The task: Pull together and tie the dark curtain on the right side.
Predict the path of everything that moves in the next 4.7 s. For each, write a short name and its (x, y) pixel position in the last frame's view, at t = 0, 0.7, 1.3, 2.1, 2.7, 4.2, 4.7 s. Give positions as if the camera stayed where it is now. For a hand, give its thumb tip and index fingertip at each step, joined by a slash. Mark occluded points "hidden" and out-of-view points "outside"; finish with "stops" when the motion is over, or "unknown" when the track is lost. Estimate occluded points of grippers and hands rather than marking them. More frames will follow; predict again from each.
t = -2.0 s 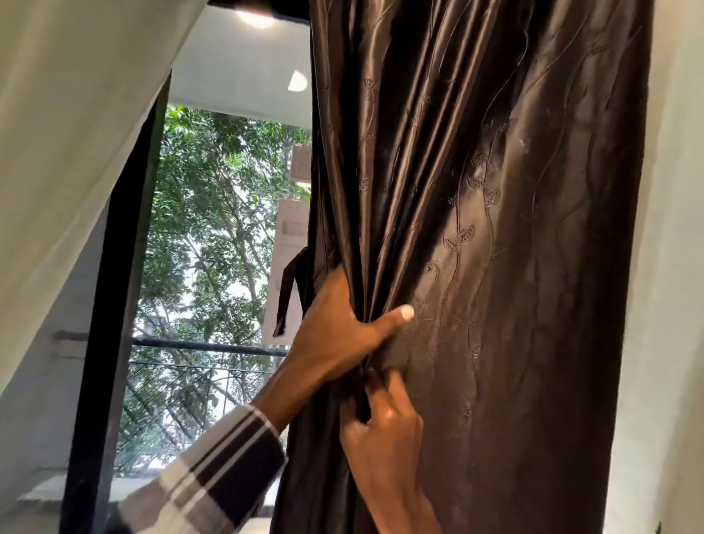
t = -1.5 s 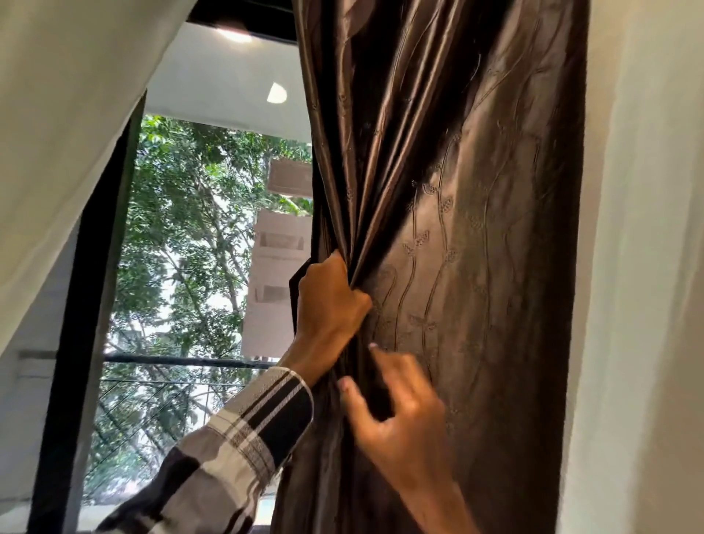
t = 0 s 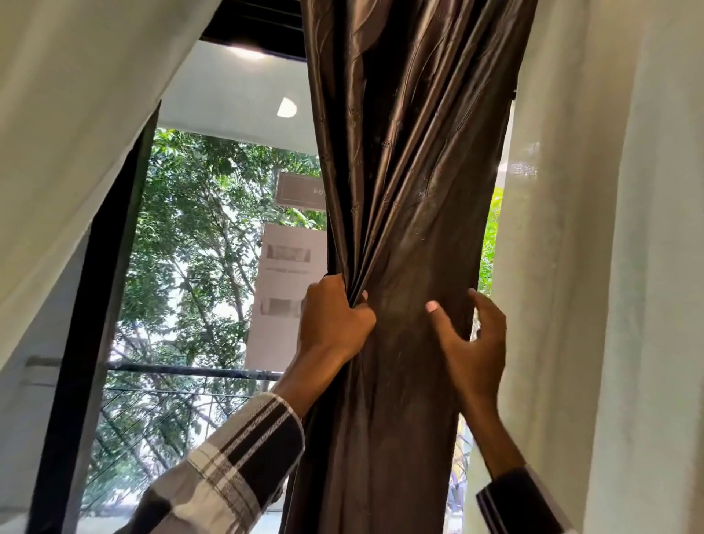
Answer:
dark brown satin curtain: (405, 270) (379, 278) (360, 275) (357, 276) (362, 279) (362, 278) (353, 277)
dark brown tieback strap: (304, 294) (304, 294) (304, 294) hidden hidden (399, 307) (401, 286)
left hand: (364, 291)/(356, 293) (354, 310)/(348, 310) (371, 303)/(364, 318) (360, 298)/(362, 278) (364, 297)/(363, 282) (352, 295)/(342, 294) (358, 293)/(329, 280)
right hand: (432, 305)/(465, 291) (402, 310)/(416, 274) (370, 301)/(351, 297) (375, 310)/(363, 280) (364, 297)/(348, 288) (382, 290)/(375, 295) (412, 280)/(411, 281)

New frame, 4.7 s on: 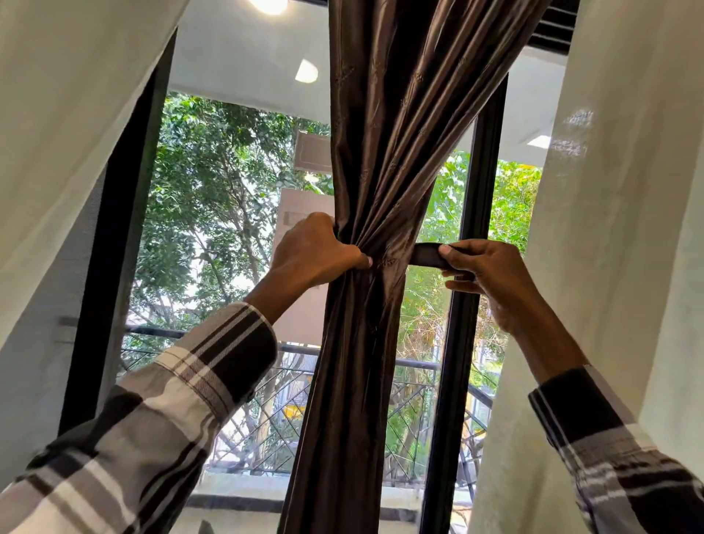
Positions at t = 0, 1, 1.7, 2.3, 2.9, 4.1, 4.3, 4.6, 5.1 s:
dark brown satin curtain: (376, 244) (384, 206) (381, 223) (383, 230) (396, 220) (398, 231) (398, 235) (395, 235) (383, 230)
dark brown tieback strap: (429, 255) (362, 244) (370, 246) (391, 255) (398, 243) (395, 233) (395, 235) (391, 235) (384, 241)
left hand: (381, 261)/(349, 247) (360, 262)/(353, 250) (355, 230)/(363, 257) (350, 235)/(368, 237) (384, 239)/(378, 247) (372, 251)/(370, 250) (375, 251)/(364, 246) (374, 249)/(360, 238) (370, 270)/(369, 211)
right hand: (441, 250)/(439, 252) (360, 228)/(359, 226) (337, 311)/(349, 257) (430, 263)/(431, 264) (379, 266)/(371, 266) (384, 241)/(376, 238) (386, 242)/(376, 238) (384, 249)/(375, 240) (368, 245)/(373, 245)

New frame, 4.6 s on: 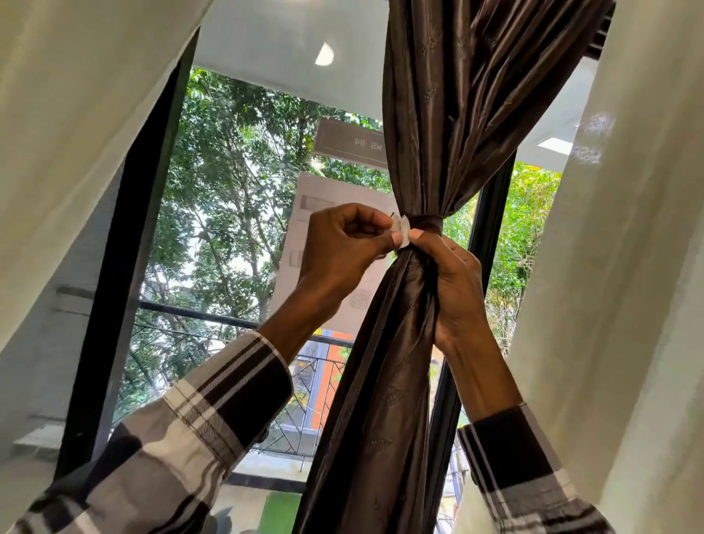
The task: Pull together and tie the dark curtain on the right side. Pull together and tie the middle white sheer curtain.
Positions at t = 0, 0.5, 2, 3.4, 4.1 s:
dark brown satin curtain: (422, 226) (410, 220) (424, 291) stops
dark brown tieback strap: (419, 226) (411, 231) (415, 240) stops
white sheer curtain: (621, 308) (621, 308) (621, 308) (622, 358) (602, 357)
left hand: (401, 238)/(390, 226) (397, 257)/(399, 201) (615, 328)/(588, 305) (620, 371)/(583, 360) (575, 374)/(612, 341)
right hand: (410, 238)/(402, 229) (394, 233)/(396, 234) (642, 335)/(651, 324) (591, 422)/(593, 413) (619, 371)/(629, 347)

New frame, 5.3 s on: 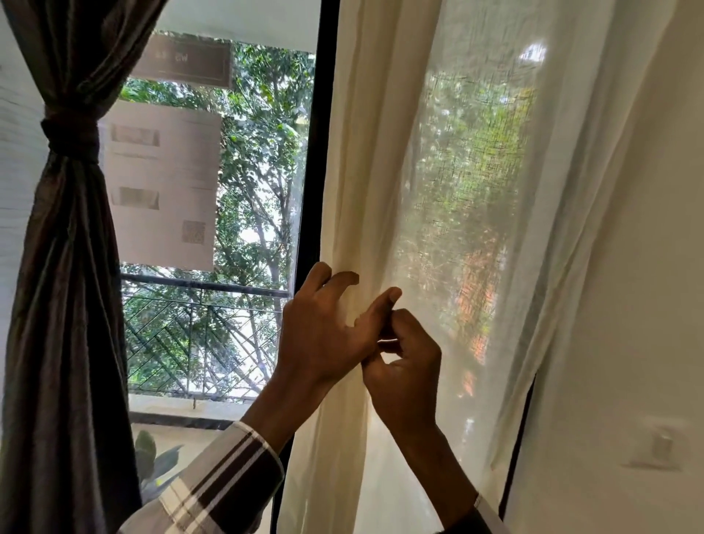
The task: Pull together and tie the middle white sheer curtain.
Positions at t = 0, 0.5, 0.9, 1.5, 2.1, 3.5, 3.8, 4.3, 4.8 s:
white sheer curtain: (435, 275) (435, 269) (424, 261) (395, 254) (424, 275) (413, 290) (414, 296) (419, 338) (418, 345)
left hand: (394, 290)/(360, 278) (329, 294)/(328, 289) (316, 299)/(323, 282) (300, 296)/(303, 271) (342, 318)/(347, 281) (339, 342)/(348, 323) (338, 365)/(346, 336) (372, 414)/(377, 396) (371, 401)/(377, 407)
right hand: (360, 330)/(368, 320) (451, 285)/(512, 278) (394, 262)/(433, 244) (368, 250)/(368, 240) (362, 349)/(373, 307) (404, 334)/(412, 332) (399, 381)/(404, 383) (375, 427)/(375, 425) (368, 434)/(370, 430)

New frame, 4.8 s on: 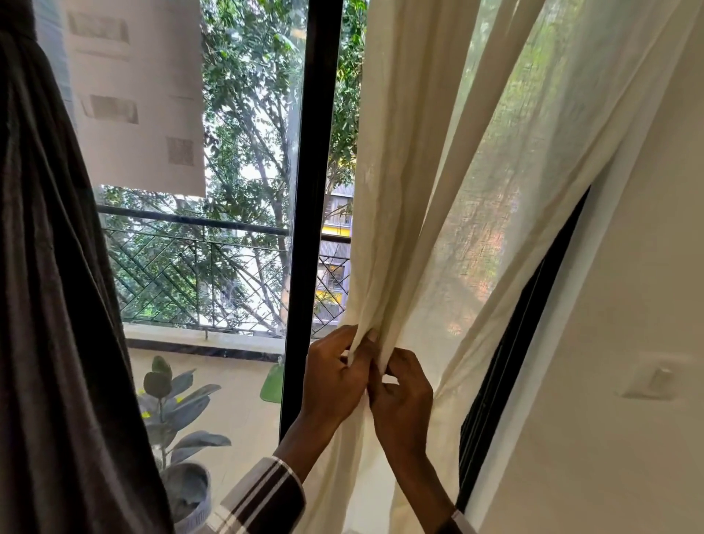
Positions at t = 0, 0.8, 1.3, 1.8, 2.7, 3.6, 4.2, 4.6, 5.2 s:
white sheer curtain: (424, 275) (412, 280) (418, 285) (417, 308) (447, 332) (398, 339) (400, 341) (403, 343) (408, 340)
white fabric tieback strap: hidden hidden hidden hidden hidden (396, 454) (410, 452) (430, 416) (402, 417)
left hand: (372, 330)/(378, 335) (361, 340)/(364, 334) (375, 349)/(372, 359) (363, 361)/(363, 362) (355, 383)/(352, 368) (394, 423)/(387, 400) (372, 399)/(366, 389) (369, 408)/(370, 392) (384, 424)/(395, 402)
right hand: (368, 360)/(370, 357) (367, 368)/(368, 376) (360, 391)/(362, 381) (405, 402)/(413, 398) (516, 401)/(557, 396) (372, 446)/(370, 428) (399, 462)/(403, 458) (463, 412)/(462, 411) (397, 385)/(401, 359)

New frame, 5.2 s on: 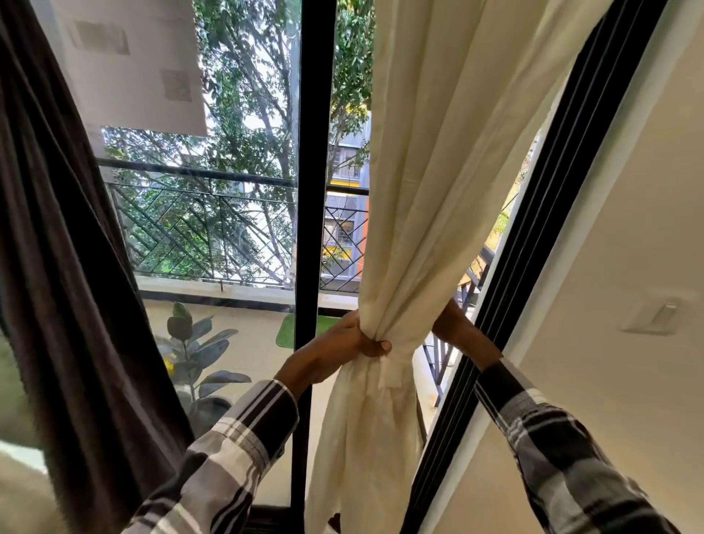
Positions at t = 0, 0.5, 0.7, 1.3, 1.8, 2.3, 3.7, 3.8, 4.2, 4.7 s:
white sheer curtain: (412, 275) (423, 268) (421, 266) (405, 270) (401, 276) (396, 275) (407, 293) stops
white fabric tieback strap: (405, 347) (408, 334) (404, 333) (390, 342) (387, 336) (385, 334) (398, 352) (399, 351) (403, 348) (398, 354)
left hand: (387, 350)/(398, 330) (391, 327)/(387, 294) (390, 326)/(384, 300) (379, 324)/(374, 315) (379, 319)/(376, 319) (377, 316)/(373, 313) (386, 341)/(388, 336) (386, 338)/(386, 342) (394, 340)/(383, 342) (380, 355)/(363, 359)
right hand: (401, 318)/(405, 296) (421, 315)/(411, 318) (414, 309)/(402, 312) (414, 323)/(406, 322) (345, 366)/(365, 347) (351, 421)/(349, 411) (392, 350)/(382, 340) (396, 350)/(384, 341) (382, 356)/(389, 337) (386, 353)/(390, 336)

